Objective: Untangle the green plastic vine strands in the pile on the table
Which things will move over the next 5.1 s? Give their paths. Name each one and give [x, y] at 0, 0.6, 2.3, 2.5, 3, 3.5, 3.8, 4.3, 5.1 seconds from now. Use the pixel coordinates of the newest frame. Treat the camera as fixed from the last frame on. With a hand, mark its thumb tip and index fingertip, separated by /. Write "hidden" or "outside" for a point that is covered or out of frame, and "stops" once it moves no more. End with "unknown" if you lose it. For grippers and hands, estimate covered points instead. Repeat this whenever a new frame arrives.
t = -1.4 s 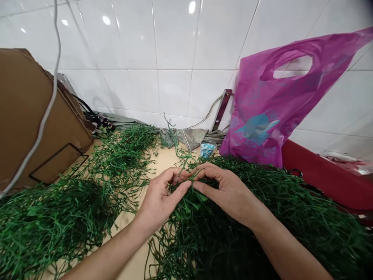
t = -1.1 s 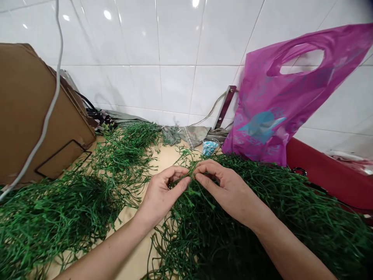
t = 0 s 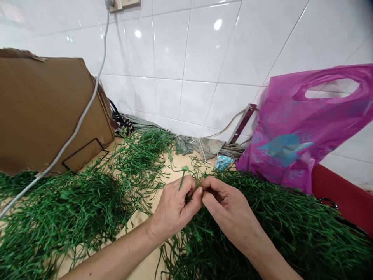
green plastic vine strands: [195, 184] [191, 185] [184, 205] [183, 219] [193, 228] [183, 206] [185, 193] [203, 213] [202, 215]
left hand: [197, 188]/[190, 200] [189, 175]/[181, 192] [199, 198]/[194, 201] [202, 214]/[199, 206] [196, 186]/[203, 215] [182, 180]/[184, 197] [191, 197]/[198, 208] [205, 211]/[200, 211] [206, 209]/[200, 210]
right hand: [203, 194]/[201, 200] [197, 189]/[192, 197] [215, 178]/[204, 195] [203, 195]/[197, 207] unknown

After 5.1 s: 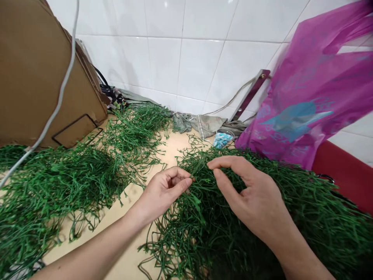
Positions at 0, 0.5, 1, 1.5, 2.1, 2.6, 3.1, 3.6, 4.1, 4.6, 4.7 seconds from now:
green plastic vine strands: [192, 187] [196, 188] [188, 185] [192, 174] [197, 178] [198, 181] [198, 230] [199, 195] [195, 202] [198, 188] [195, 189]
left hand: [197, 181]/[192, 182] [191, 184]/[191, 190] [194, 180]/[188, 188] [188, 179]/[189, 178] [194, 184]/[192, 187] [195, 187]/[184, 199] [197, 247]/[186, 256] [204, 200]/[191, 206] [193, 202]/[186, 209] [198, 182]/[188, 203] [195, 180]/[188, 202]
right hand: [217, 172]/[210, 172] [202, 183]/[199, 192] [215, 189]/[224, 205] [211, 178]/[206, 175] [200, 184]/[196, 188] [202, 186]/[197, 194] [209, 241]/[217, 263] [207, 189]/[211, 204] [200, 201]/[203, 227] [201, 190]/[205, 210] [202, 192]/[201, 208]

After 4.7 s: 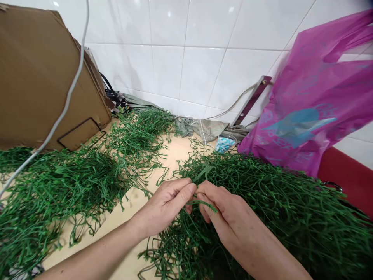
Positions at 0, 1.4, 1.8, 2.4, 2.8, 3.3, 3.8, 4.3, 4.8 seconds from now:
green plastic vine strands: [197, 194] [158, 149] [180, 172] [192, 186] [198, 200] [173, 192] [187, 179] [197, 186] [212, 217]
left hand: [197, 185]/[190, 208] [168, 159]/[171, 153] [196, 185]/[188, 180] [198, 193]/[197, 198] [199, 200]/[183, 213] [175, 171]/[165, 189] [188, 177]/[195, 179] [189, 186]/[195, 185] [207, 215]/[210, 218]
right hand: [204, 198]/[203, 214] [248, 180]/[242, 176] [197, 201]/[190, 179] [206, 190]/[198, 199] [206, 202]/[204, 223] [217, 209]/[209, 235] [231, 210]/[226, 191] [213, 188]/[213, 201] unknown

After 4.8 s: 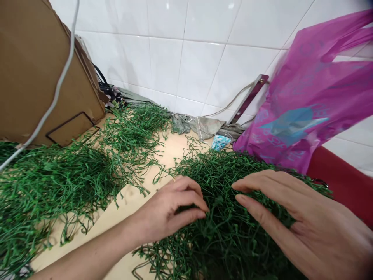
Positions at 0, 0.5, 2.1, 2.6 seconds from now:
green plastic vine strands: [207, 214] [176, 166] [178, 172] [173, 173]
left hand: [203, 212]/[206, 215] [177, 165]/[174, 168] [177, 158]/[177, 163] [167, 154]/[166, 157]

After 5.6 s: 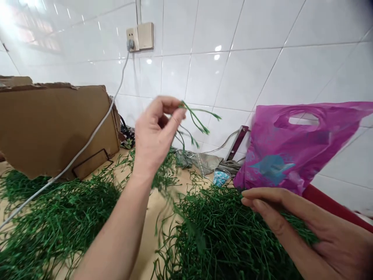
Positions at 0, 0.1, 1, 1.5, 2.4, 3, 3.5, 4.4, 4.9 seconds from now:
tangled green plastic vine clump: [188, 121] [202, 150] [236, 186] [240, 192] [234, 178] [226, 188] [218, 184] [202, 143] [230, 175]
left hand: [183, 113]/[182, 110] [202, 137]/[201, 136] [234, 187]/[229, 189] [247, 188]/[236, 190] [233, 180]/[230, 172] [242, 197]/[237, 174] [234, 193]/[235, 178] [213, 144]/[213, 138] [221, 175]/[230, 174]

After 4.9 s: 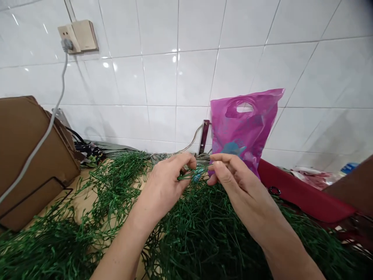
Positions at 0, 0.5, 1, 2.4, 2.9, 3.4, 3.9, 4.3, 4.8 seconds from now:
tangled green plastic vine clump: [194, 173] [199, 179] [198, 180] [200, 178] [201, 182] [168, 196] [189, 175] [192, 176] [201, 178]
left hand: [186, 175]/[194, 172] [197, 171]/[196, 172] [195, 179]/[192, 183] [197, 177]/[196, 180] [197, 179]/[195, 186] [189, 180]/[185, 187] [188, 169]/[187, 175] [194, 169]/[191, 178] [201, 174]/[200, 181]
right hand: [214, 161]/[208, 162] [203, 173]/[206, 172] [202, 175]/[201, 178] [207, 176]/[205, 176] [211, 175]/[207, 179] [238, 159]/[237, 164] [198, 176]/[194, 165] [196, 177]/[196, 177] [201, 181]/[204, 183]

